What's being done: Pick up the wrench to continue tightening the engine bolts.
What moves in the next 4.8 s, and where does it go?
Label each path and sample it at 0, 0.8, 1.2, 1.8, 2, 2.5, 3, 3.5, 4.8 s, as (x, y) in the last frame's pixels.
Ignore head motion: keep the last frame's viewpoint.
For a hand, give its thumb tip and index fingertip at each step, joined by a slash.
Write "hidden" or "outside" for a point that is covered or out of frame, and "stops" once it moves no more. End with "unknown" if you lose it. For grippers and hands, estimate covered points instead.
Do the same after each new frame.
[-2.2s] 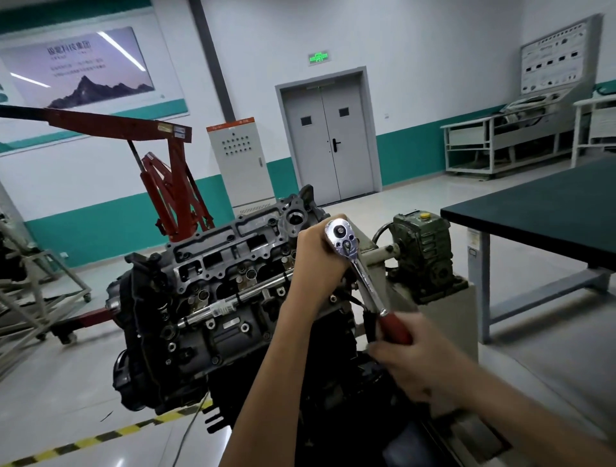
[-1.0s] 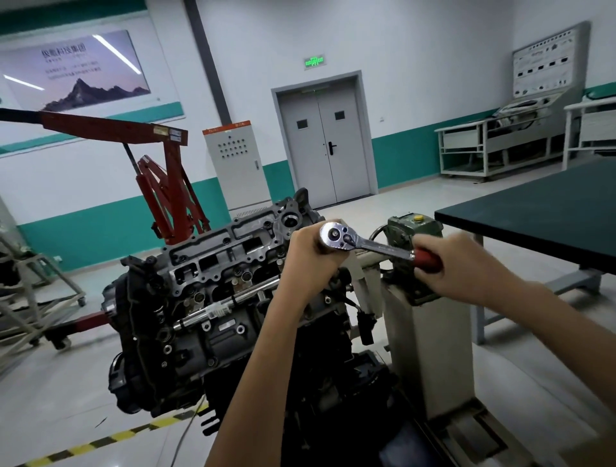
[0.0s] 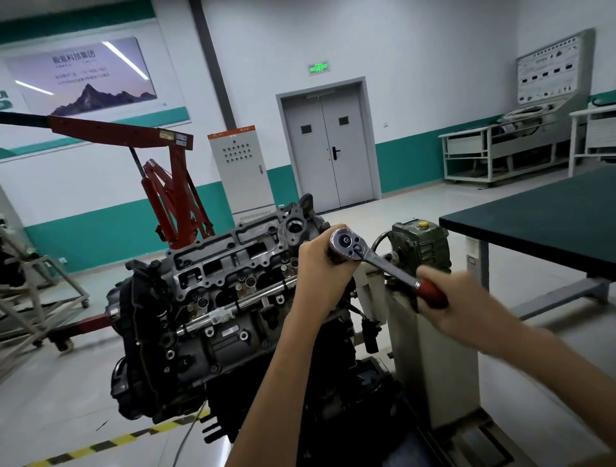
chrome ratchet wrench with red handle: (389, 269) (388, 244) (346, 301) (391, 258) (369, 291) (385, 281) (362, 296) (388, 264) (378, 282)
right hand: (412, 305)/(416, 297) (427, 261)/(420, 243) (323, 370)/(327, 370) (426, 284)/(419, 268) (377, 348)/(381, 344) (409, 338)/(405, 334) (364, 356)/(371, 356) (425, 305)/(418, 288) (392, 335)/(399, 332)

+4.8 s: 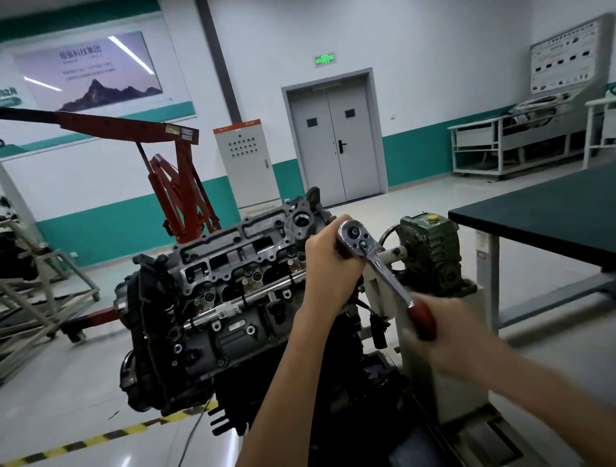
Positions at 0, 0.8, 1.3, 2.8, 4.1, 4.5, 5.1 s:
chrome ratchet wrench with red handle: (388, 277) (406, 246) (368, 288) (399, 260) (356, 293) (399, 235) (354, 292)
left hand: (364, 244)/(361, 248) (370, 247)/(361, 252) (355, 245)/(355, 251) (368, 249)/(368, 246) (355, 242)/(347, 251) (361, 243)/(357, 250) (350, 243)/(352, 251)
right hand: (402, 331)/(411, 328) (441, 270)/(437, 256) (358, 329)/(365, 337) (417, 281)/(415, 272) (341, 335)/(344, 334) (432, 242)/(431, 233) (336, 337)/(339, 337)

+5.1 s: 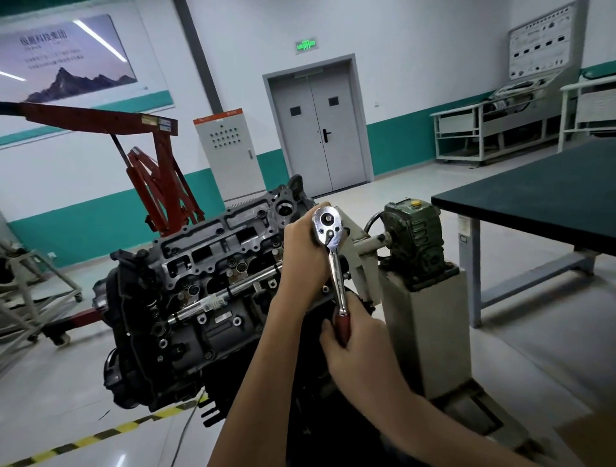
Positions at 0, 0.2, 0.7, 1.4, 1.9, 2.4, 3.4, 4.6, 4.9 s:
chrome ratchet wrench with red handle: (337, 277) (367, 261) (374, 248) (381, 219) (341, 279) (383, 225) (382, 242) (340, 280) (381, 239)
left hand: (333, 229)/(334, 237) (338, 237)/(340, 241) (345, 230)/(342, 235) (352, 230)/(347, 234) (344, 232)/(341, 235) (352, 230)/(349, 237) (346, 235)/(346, 234) (341, 227)/(335, 236) (341, 233)/(341, 240)
right hand: (321, 322)/(323, 322) (377, 300)/(378, 291) (393, 280)/(392, 267) (418, 229)/(417, 213) (323, 325)/(326, 321) (415, 236)/(413, 220) (407, 270)/(407, 257) (325, 332)/(328, 329) (416, 268)/(410, 251)

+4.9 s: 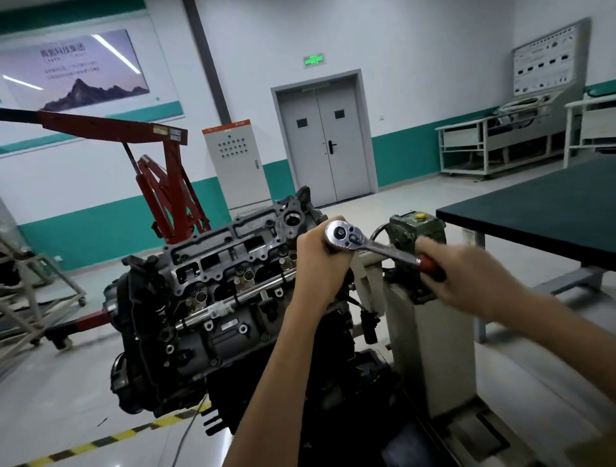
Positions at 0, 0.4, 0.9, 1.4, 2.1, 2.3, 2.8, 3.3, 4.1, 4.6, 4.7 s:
chrome ratchet wrench with red handle: (387, 251) (364, 283) (390, 250) (346, 289) (382, 268) (347, 292) (389, 243) (353, 292) (350, 291) (389, 241) (389, 250)
left hand: (348, 244)/(348, 252) (349, 240)/(352, 241) (351, 244)/(345, 253) (352, 238)/(345, 244) (354, 242)/(354, 245) (347, 240)/(346, 248) (357, 242)/(347, 252) (355, 236)/(347, 248) (359, 236)/(345, 249) (359, 240)/(350, 249) (356, 244)/(350, 249)
right hand: (421, 280)/(416, 264) (365, 332)/(369, 325) (429, 283)/(422, 263) (331, 345)/(337, 344) (398, 311)/(399, 296) (328, 351)/(333, 350) (429, 268)/(422, 251) (341, 349)/(344, 345) (331, 350)/(337, 350) (437, 267)/(426, 247) (426, 283)/(419, 263)

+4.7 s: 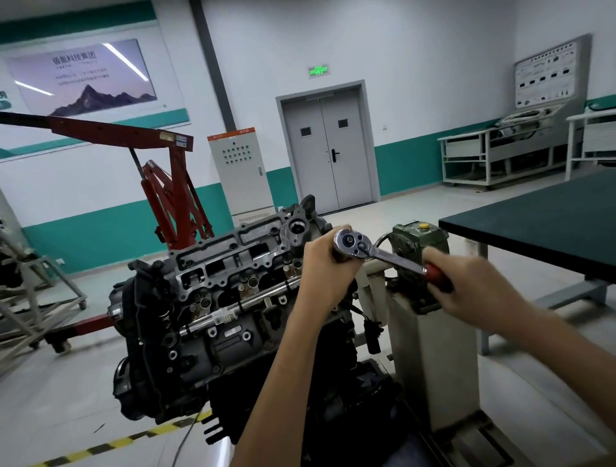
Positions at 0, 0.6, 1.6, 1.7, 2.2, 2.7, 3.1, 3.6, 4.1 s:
chrome ratchet wrench with red handle: (394, 260) (385, 278) (397, 255) (395, 258) (359, 299) (391, 267) (371, 296) (388, 282) (392, 281)
right hand: (430, 294)/(423, 273) (412, 329)/(403, 311) (440, 283)/(432, 266) (432, 287)/(425, 271) (350, 361)/(356, 352) (419, 304)/(412, 285) (377, 360)/(370, 339) (403, 333)/(406, 326) (416, 332)/(407, 311)

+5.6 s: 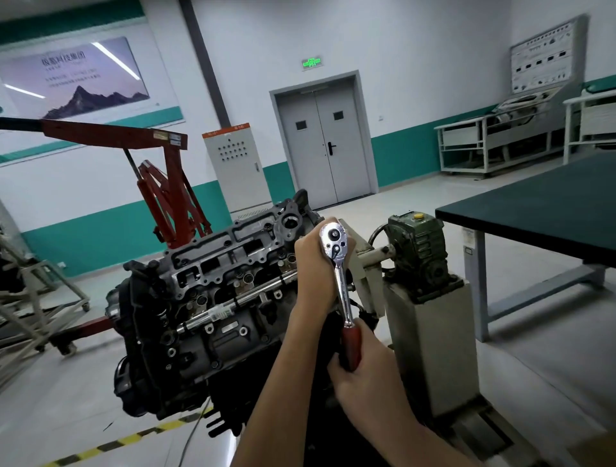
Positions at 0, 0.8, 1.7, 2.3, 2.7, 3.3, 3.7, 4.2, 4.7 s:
chrome ratchet wrench with red handle: (343, 294) (352, 288) (354, 289) (383, 249) (351, 292) (370, 278) (375, 278) (362, 288) (383, 254)
left hand: (345, 239)/(339, 253) (348, 238)/(340, 244) (348, 240)/(338, 248) (352, 247)/(348, 247) (348, 243)/(347, 247) (352, 249)/(349, 244) (347, 250)/(344, 253) (351, 246)/(347, 246) (344, 246)/(342, 253)
right hand: (330, 359)/(334, 352) (349, 349)/(351, 338) (352, 351)/(358, 347) (425, 282)/(415, 262) (345, 354)/(348, 346) (383, 331)/(381, 312) (396, 333)/(391, 309) (366, 349)/(361, 325) (425, 292)/(412, 269)

